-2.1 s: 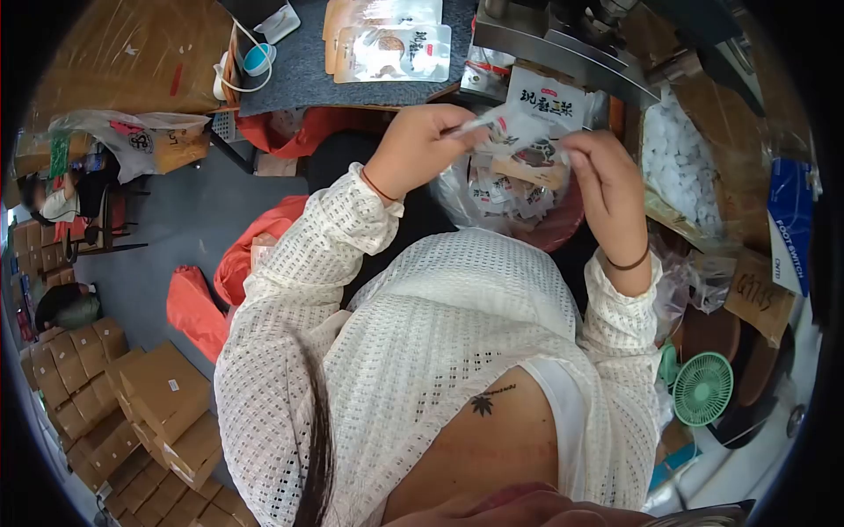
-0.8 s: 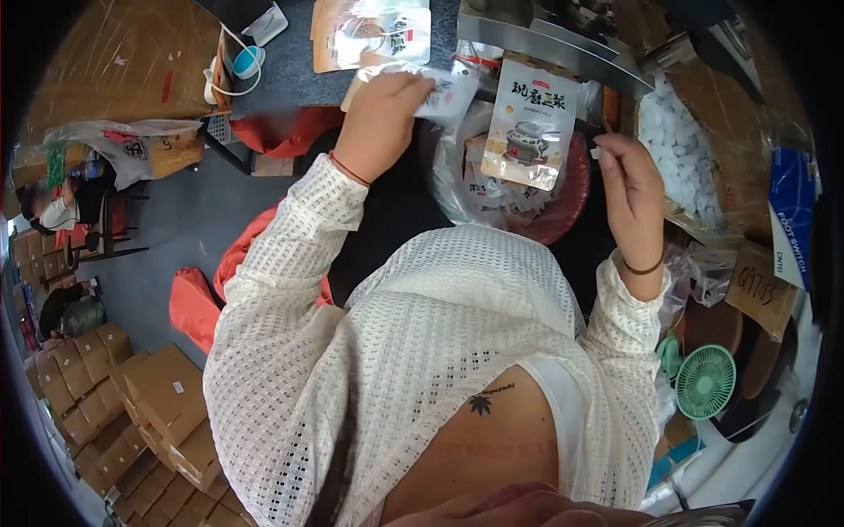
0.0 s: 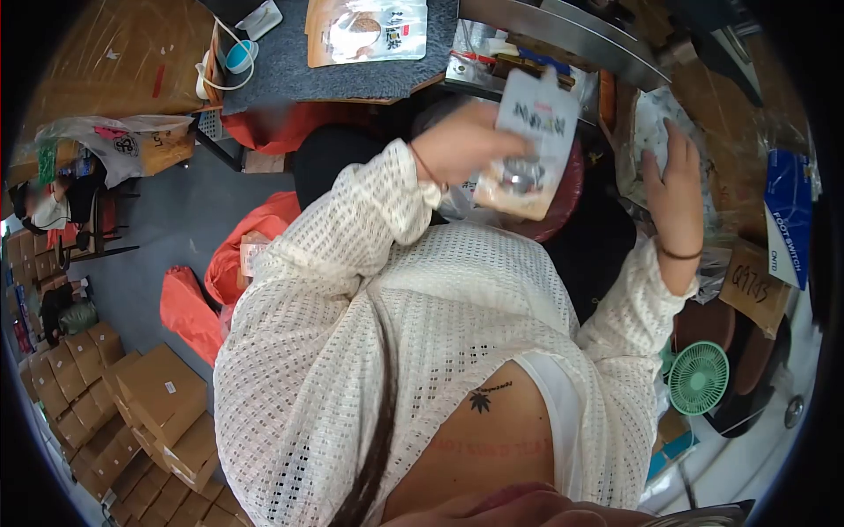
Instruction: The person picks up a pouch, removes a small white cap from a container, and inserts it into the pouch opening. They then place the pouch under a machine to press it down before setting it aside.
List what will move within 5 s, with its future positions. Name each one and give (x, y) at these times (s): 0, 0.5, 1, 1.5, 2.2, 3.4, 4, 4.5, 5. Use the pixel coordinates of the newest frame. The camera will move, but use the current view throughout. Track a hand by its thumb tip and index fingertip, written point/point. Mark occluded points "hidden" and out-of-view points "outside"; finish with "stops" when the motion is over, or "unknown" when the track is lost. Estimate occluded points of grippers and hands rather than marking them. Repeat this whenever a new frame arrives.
printed pouch: (526, 146) (531, 106) (531, 106) hidden hidden hidden hidden hidden hidden
printed pouch: (368, 33) (384, 40) (522, 142) (535, 186) (522, 118) hidden hidden hidden hidden
printed pouch: hidden hidden (370, 33) (370, 33) (410, 75) (525, 124) (524, 116) hidden hidden
printed pouch: hidden hidden hidden hidden hidden (367, 34) (443, 83) (541, 182) (524, 123)
small white spout cap: hidden hidden hidden hidden hidden hidden (598, 154) (591, 131) hidden
left hand: (534, 150)/(542, 145) (420, 75)/(406, 40) (497, 153)/(498, 142) (540, 188)/(545, 183) (418, 97)/(419, 63) (529, 127)/(540, 118) (415, 104)/(430, 86) (542, 174)/(542, 177) (528, 110)/(534, 101)
right hand: (651, 144)/(662, 118) (665, 140)/(672, 127) (589, 146)/(590, 134) (651, 136)/(641, 119) (674, 154)/(676, 136) (635, 162)/(630, 144) (600, 163)/(604, 151) (592, 123)/(589, 121) (613, 153)/(611, 130)

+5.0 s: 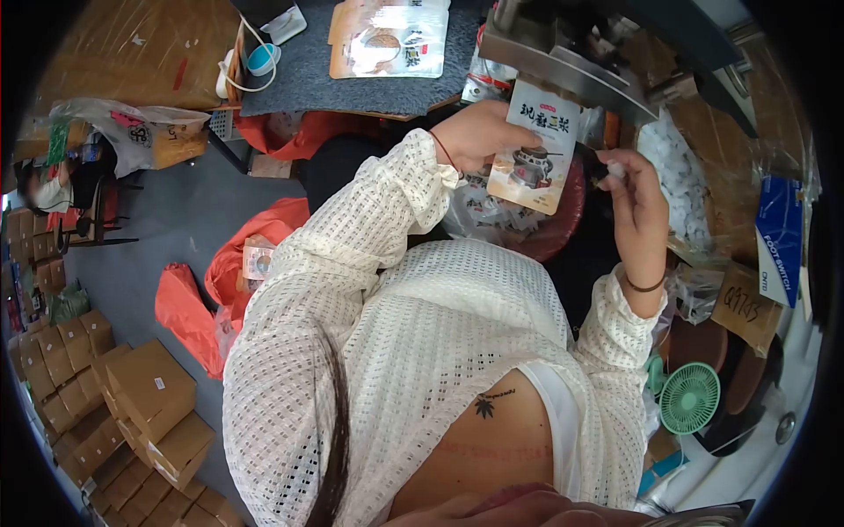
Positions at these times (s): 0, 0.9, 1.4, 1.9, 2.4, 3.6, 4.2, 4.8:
printed pouch: (388, 49) (536, 187) (538, 144) (543, 140) (543, 140) hidden hidden hidden
printed pouch: hidden (389, 49) (389, 49) (428, 98) (547, 169) (534, 147) hidden hidden
printed pouch: hidden hidden hidden hidden (401, 48) (474, 115) (545, 212) (544, 135)
small white spout cap: (615, 171) (575, 144) hidden hidden hidden hidden hidden hidden
left hand: (539, 135)/(543, 127) (536, 183)/(535, 184) (543, 140)/(550, 135) (430, 118)/(435, 87) (522, 182)/(521, 177) (447, 134)/(455, 114) (540, 211)/(546, 206) (440, 71)/(415, 33)
right hand: (615, 179)/(614, 158) (578, 149)/(580, 141) (652, 185)/(662, 161) (664, 174)/(666, 163) (606, 162)/(601, 153) (594, 171)/(591, 161) (609, 173)/(609, 148) (626, 187)/(621, 175)

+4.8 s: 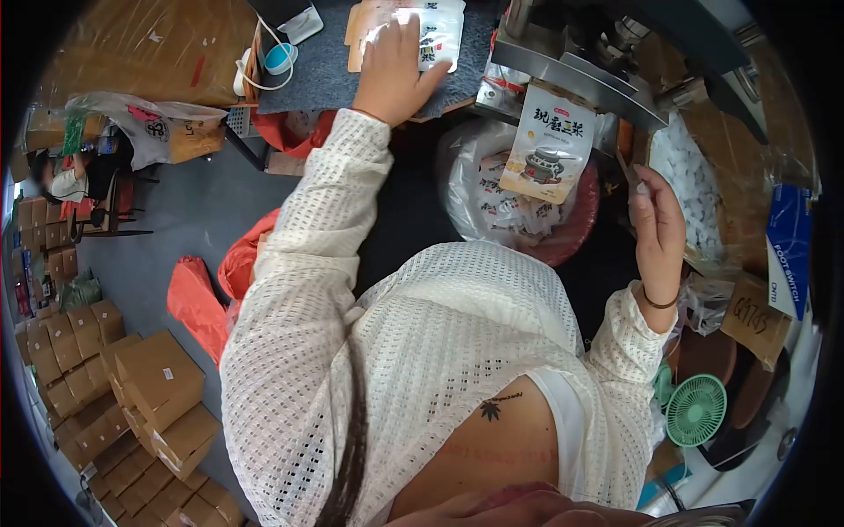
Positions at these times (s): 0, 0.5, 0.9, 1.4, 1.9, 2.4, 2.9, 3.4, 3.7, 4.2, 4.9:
printed pouch: (415, 43) (525, 156) (554, 217) (547, 143) (547, 143) hidden hidden hidden hidden hidden hidden
printed pouch: hidden (404, 44) (404, 44) (404, 44) (521, 143) (551, 194) (549, 156) (547, 152) (547, 152) hidden hidden
printed pouch: hidden hidden hidden hidden (407, 44) (407, 44) (407, 44) (433, 69) (445, 102) (549, 172) (563, 208)
small white spout cap: (642, 190) (580, 162) (601, 159) hidden hidden hidden hidden hidden hidden hidden hidden
small white spout cap: hidden hidden hidden hidden (564, 172) (595, 155) (569, 94) hidden hidden hidden hidden
small white spout cap: hidden hidden hidden hidden hidden hidden hidden hidden hidden (657, 178) (595, 148)
left hand: (455, 73)/(430, 36) (513, 174)/(506, 164) (560, 213)/(566, 211) (475, 64)/(454, 43) (491, 147)/(490, 146) (549, 199)/(549, 198) (552, 167)/(563, 160) (445, 102)/(443, 60) (434, 116)/(457, 101) (529, 186)/(523, 179) (558, 214)/(566, 208)
right hand: (638, 193)/(633, 181) (580, 172)/(583, 157) (620, 165)/(614, 151) (620, 191)/(616, 185) (580, 170)/(579, 158) (604, 161)/(606, 150) (672, 189)/(683, 163) (681, 179)/(685, 168) (671, 179)/(675, 170) (669, 178)/(665, 170) (675, 180)/(676, 162)

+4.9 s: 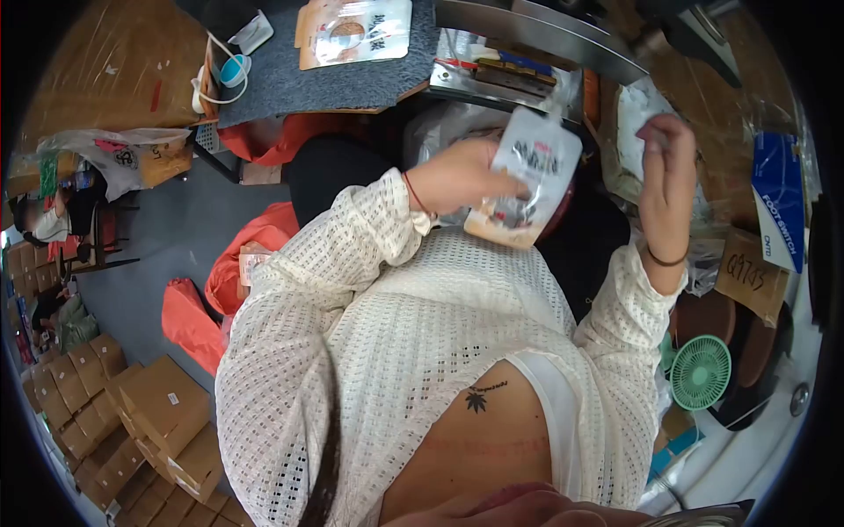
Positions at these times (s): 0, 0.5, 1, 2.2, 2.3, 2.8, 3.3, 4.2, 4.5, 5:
printed pouch: (524, 179) (502, 113) (502, 113) hidden hidden hidden hidden hidden hidden hidden
printed pouch: (355, 38) (352, 32) (476, 130) (507, 121) (507, 121) (507, 121) hidden hidden hidden hidden
printed pouch: hidden hidden (350, 36) (396, 83) (403, 92) (444, 105) (522, 166) (507, 145) (496, 154) (439, 133)
small white spout cap: hidden (602, 152) (546, 140) hidden hidden hidden hidden hidden hidden hidden
small white spout cap: hidden hidden hidden hidden hidden hidden (628, 140) (525, 78) hidden hidden
left hand: (525, 187)/(534, 180) (403, 46)/(377, 14) (466, 146)/(464, 136) (398, 108)/(406, 69) (387, 110)/(409, 80) (420, 120)/(426, 111) (503, 186)/(505, 176) (514, 128)/(526, 124) (501, 144)/(510, 138) (439, 126)/(446, 122)
right hand: (645, 138)/(644, 118) (603, 154)/(598, 141) (557, 138)/(552, 132) (658, 135)/(664, 115) (656, 135)/(663, 115) (672, 138)/(671, 127) (639, 151)/(634, 131) (638, 153)/(639, 132) (651, 155)/(653, 145) (567, 202)/(565, 197)

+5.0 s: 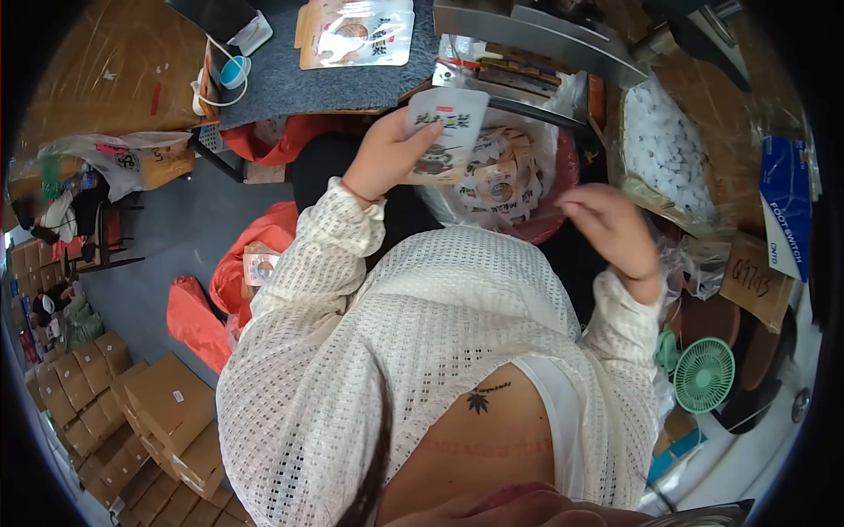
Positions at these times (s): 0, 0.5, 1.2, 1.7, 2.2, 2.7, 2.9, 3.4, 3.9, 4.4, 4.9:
printed pouch: (442, 134) (472, 217) (489, 175) (527, 208) (521, 191) (517, 119) (513, 117) (513, 117) hidden hidden hidden
small white spout cap: hidden hidden (539, 140) (558, 159) (546, 120) hidden hidden hidden hidden hidden hidden
left hand: (441, 128)/(449, 122) (460, 229)/(466, 222) (475, 187)/(474, 178) (526, 205)/(528, 207) (523, 192)/(533, 183) (469, 77)/(473, 76) outside outside outside unknown
right hand: (572, 206)/(570, 200) (491, 217)/(497, 214) (546, 146)/(535, 135) (565, 159)/(562, 153) (653, 140)/(649, 128) (654, 139)/(656, 135) (647, 137)/(649, 135) (647, 139)/(650, 140) (646, 138)/(650, 137) (647, 138)/(648, 138) (662, 139)/(669, 127)

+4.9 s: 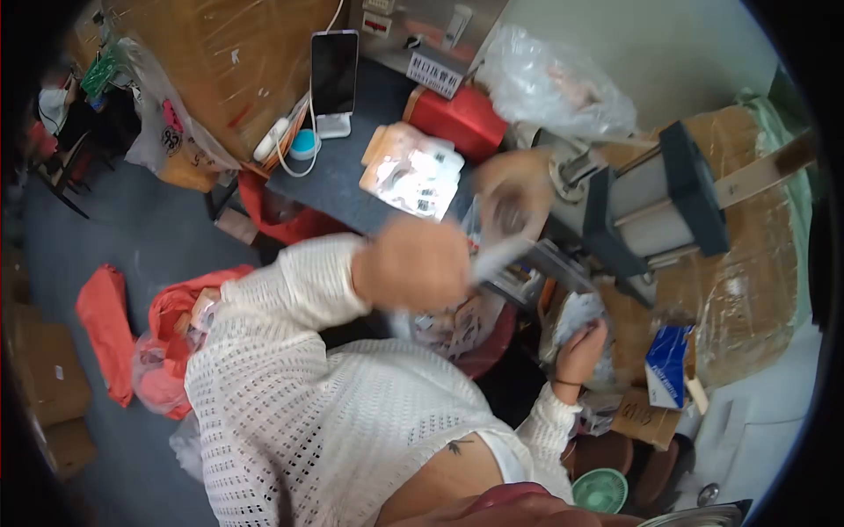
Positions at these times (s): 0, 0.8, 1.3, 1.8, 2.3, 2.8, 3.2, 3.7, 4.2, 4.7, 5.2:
printed pouch: (508, 211) (493, 312) (515, 365) (515, 364) (517, 360) (515, 316) (516, 313) (516, 313) hidden hidden hidden
printed pouch: (410, 178) (410, 178) (410, 178) (410, 178) (410, 178) (410, 178) (421, 216) (485, 317) (495, 356) (499, 346) (494, 308)
small white spout cap: hidden (552, 335) (527, 327) (526, 330) (534, 332) hidden hidden hidden hidden hidden hidden
small white spout cap: hidden hidden hidden hidden hidden hidden hidden (537, 327) (532, 338) (529, 330) (518, 265)
left hand: (471, 275)/(477, 265) (448, 300)/(450, 290) (494, 352)/(494, 354) (500, 353)/(496, 357) (495, 360)/(495, 360) (494, 297)/(498, 288) (420, 240)/(433, 212) (468, 324)/(470, 314) (490, 352)/(489, 353) (491, 349)/(488, 348) (495, 308)/(501, 303)
right hand: (585, 325)/(593, 317) (559, 337)/(557, 327) (529, 333)/(527, 326) (532, 333)/(531, 330) (549, 329)/(545, 321) (566, 327)/(574, 318) (576, 327)/(583, 323) (548, 334)/(542, 322) (532, 339)/(530, 332) (531, 333)/(532, 325) (551, 343)/(553, 329)

